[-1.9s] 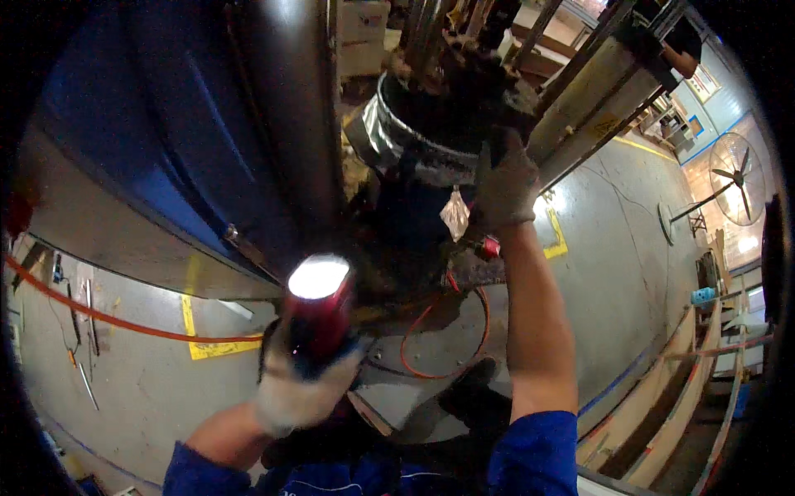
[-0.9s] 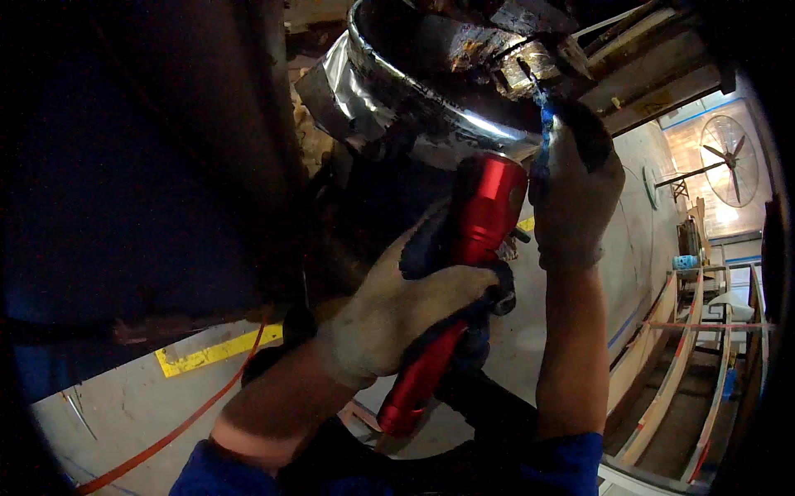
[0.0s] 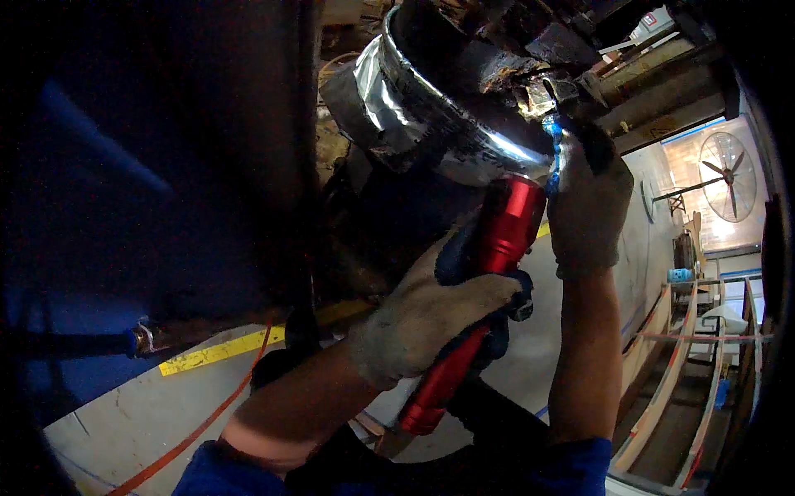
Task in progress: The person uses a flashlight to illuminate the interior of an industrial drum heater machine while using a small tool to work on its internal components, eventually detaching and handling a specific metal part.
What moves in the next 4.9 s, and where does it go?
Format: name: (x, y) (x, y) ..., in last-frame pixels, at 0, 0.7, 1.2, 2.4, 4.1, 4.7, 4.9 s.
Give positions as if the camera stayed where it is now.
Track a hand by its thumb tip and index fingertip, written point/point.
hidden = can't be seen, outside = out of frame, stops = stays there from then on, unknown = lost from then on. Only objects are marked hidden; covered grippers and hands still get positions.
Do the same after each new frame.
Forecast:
red flashlight: (477, 298) (467, 286) (475, 269) (498, 188) (460, 301) (454, 290) (453, 293)
left hand: (517, 282)/(508, 242) (494, 272)/(494, 233) (514, 238)/(509, 211) (506, 149)/(526, 171) (498, 286)/(492, 249) (477, 290)/(485, 271) (459, 314)/(471, 283)
right hand: (568, 135)/(560, 123) (564, 131)/(547, 126) (582, 109)/(561, 95) (547, 197)/(572, 156) (565, 145)/(558, 139) (555, 136)/(558, 113) (547, 124)/(556, 110)

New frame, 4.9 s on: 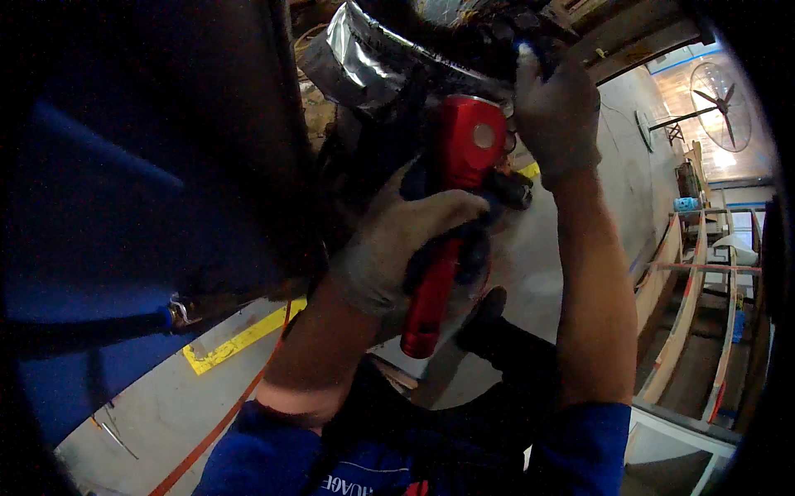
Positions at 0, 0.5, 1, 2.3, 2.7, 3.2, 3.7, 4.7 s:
left hand: (458, 240)/(465, 210) (462, 200)/(479, 195) (471, 222)/(479, 198) (476, 189)/(470, 157) (471, 194)/(470, 161) (478, 196)/(477, 158) (467, 190)/(467, 161) (472, 193)/(468, 160)
right hand: (512, 56)/(519, 42) (492, 71)/(485, 45) (512, 68)/(505, 41) (536, 88)/(539, 66) (550, 86)/(540, 63) (542, 100)/(543, 77) (523, 117)/(527, 83) (529, 102)/(534, 73)

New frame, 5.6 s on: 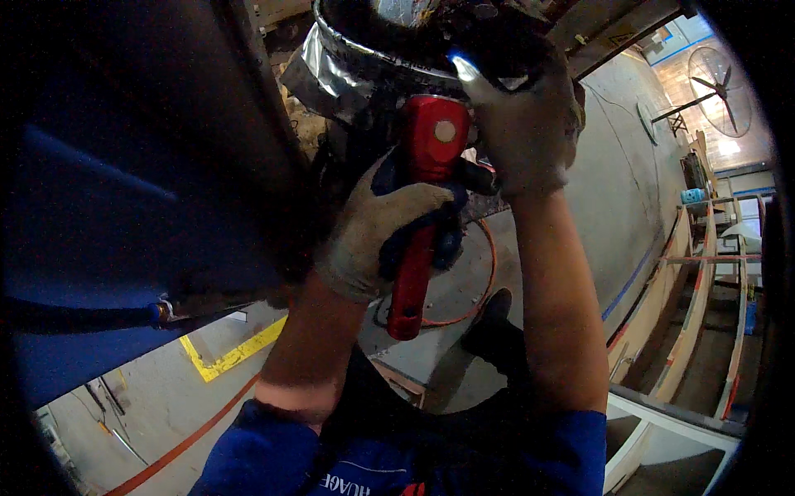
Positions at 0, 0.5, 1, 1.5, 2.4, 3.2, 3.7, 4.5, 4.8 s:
red flashlight: (421, 211) (407, 203) (420, 212) (423, 224) (479, 218) (481, 158) (394, 180) (419, 184) (395, 187)
thin metal pick tool: hidden hidden hidden hidden hidden (529, 157) (525, 146) (469, 69) (499, 61)
left hand: (442, 184)/(438, 159) (426, 181)/(424, 152) (447, 191)/(437, 163) (442, 217)/(425, 157) (414, 39)/outside (386, 43)/outside (415, 180)/(377, 170) (440, 148)/(386, 156) (412, 153)/(356, 150)
right hand: (469, 59)/(499, 37) (454, 30)/(500, 8) (466, 36)/outside (498, 128)/(552, 82) (496, 299)/(499, 229) (523, 247)/(526, 184) (517, 205)/(525, 165) (480, 126)/(465, 115) (501, 106)/(482, 103)

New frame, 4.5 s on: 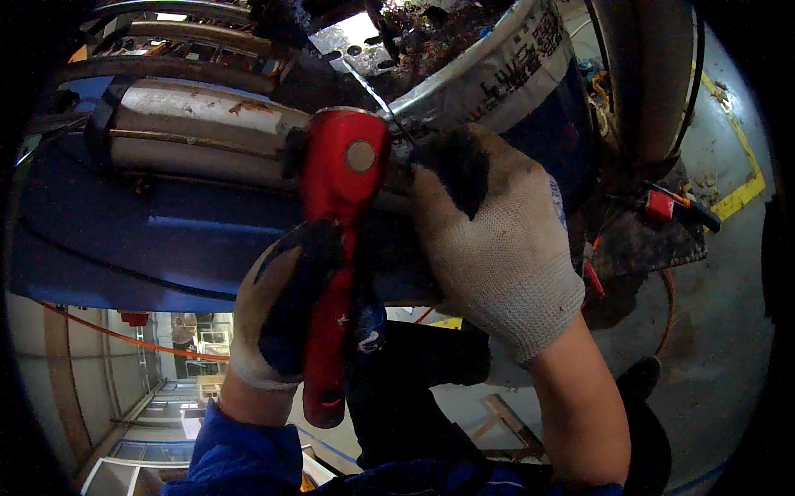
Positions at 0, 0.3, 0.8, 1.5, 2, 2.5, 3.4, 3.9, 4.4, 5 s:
red flashlight: (333, 260) (334, 258) (328, 263) (319, 264) (291, 259) (261, 242) (259, 249) (329, 304) (331, 277) (342, 275)
thin metal pick tool: (383, 104) (388, 74) (376, 71) (369, 70) (374, 62) (374, 66) (400, 70) (413, 72) (395, 64) (394, 42)
left hand: (292, 243)/(335, 230) (294, 243)/(322, 224) (283, 250)/(317, 229) (293, 255)/(332, 242) (242, 241)/(291, 236) (207, 211)/(252, 213) (204, 219)/(285, 245) (323, 319)/(344, 260) (323, 295)/(333, 244) (336, 303)/(350, 248)
right hand: (426, 174)/(441, 153) (404, 145)/(427, 137) (380, 131)/(409, 124) (360, 122)/(380, 126) (352, 122)/(370, 120) (356, 102)/(374, 125) (373, 107)/(390, 99) (432, 95)/(427, 107) (404, 84)/(411, 95) (420, 56)/(402, 72)

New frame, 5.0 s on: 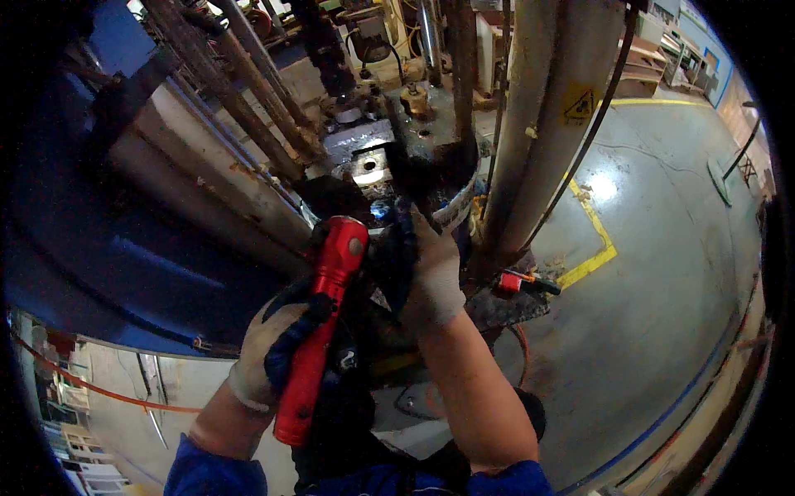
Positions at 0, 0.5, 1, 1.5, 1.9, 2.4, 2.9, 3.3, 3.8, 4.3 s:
red flashlight: (320, 325) (348, 255) (370, 232) (377, 235) (377, 231) (380, 227) (382, 225) (376, 223) stops
left hand: (323, 343)/(321, 307) (354, 239)/(367, 216) (388, 222)/(392, 196) (394, 223)/(398, 194) (397, 219)/(401, 191) (394, 229)/(393, 194) (394, 232)/(394, 194) (393, 210)/(389, 188) (392, 223)/(393, 184) (389, 214)/(387, 190)
right hand: (407, 204)/(393, 209) (426, 197)/(393, 191) (409, 236)/(425, 217) (419, 237)/(412, 230) (420, 241)/(424, 225) (410, 242)/(412, 233) (420, 237)/(419, 229) (404, 243)/(405, 244) (398, 253)/(413, 216) (400, 249)/(411, 222)

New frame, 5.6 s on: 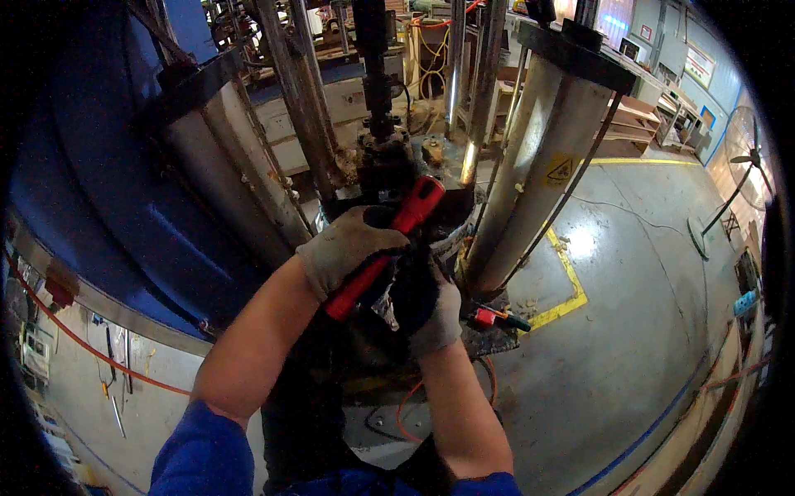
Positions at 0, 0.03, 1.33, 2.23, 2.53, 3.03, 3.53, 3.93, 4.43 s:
red flashlight: (386, 246) (383, 245) (383, 238) (357, 330) (374, 343) (353, 340) (352, 336) (356, 339) (347, 334)
thin metal pick tool: hidden hidden hidden hidden hidden (412, 239) (414, 221) (403, 217) (385, 211)
left hand: (405, 243)/(406, 221) (402, 243)/(405, 224) (385, 252)/(406, 236) (369, 331)/(368, 301) (388, 348)/(391, 325) (353, 347)/(379, 320) (352, 343)/(372, 323) (354, 347)/(376, 325) (347, 338)/(371, 318)
right hand: (423, 258)/(429, 244) (421, 258)/(429, 244) (417, 262)/(418, 254) (406, 258)/(424, 241) (436, 256)/(441, 239) (422, 272)/(420, 258) (423, 254)/(427, 239) (412, 245)/(418, 246) (401, 256)/(407, 228)

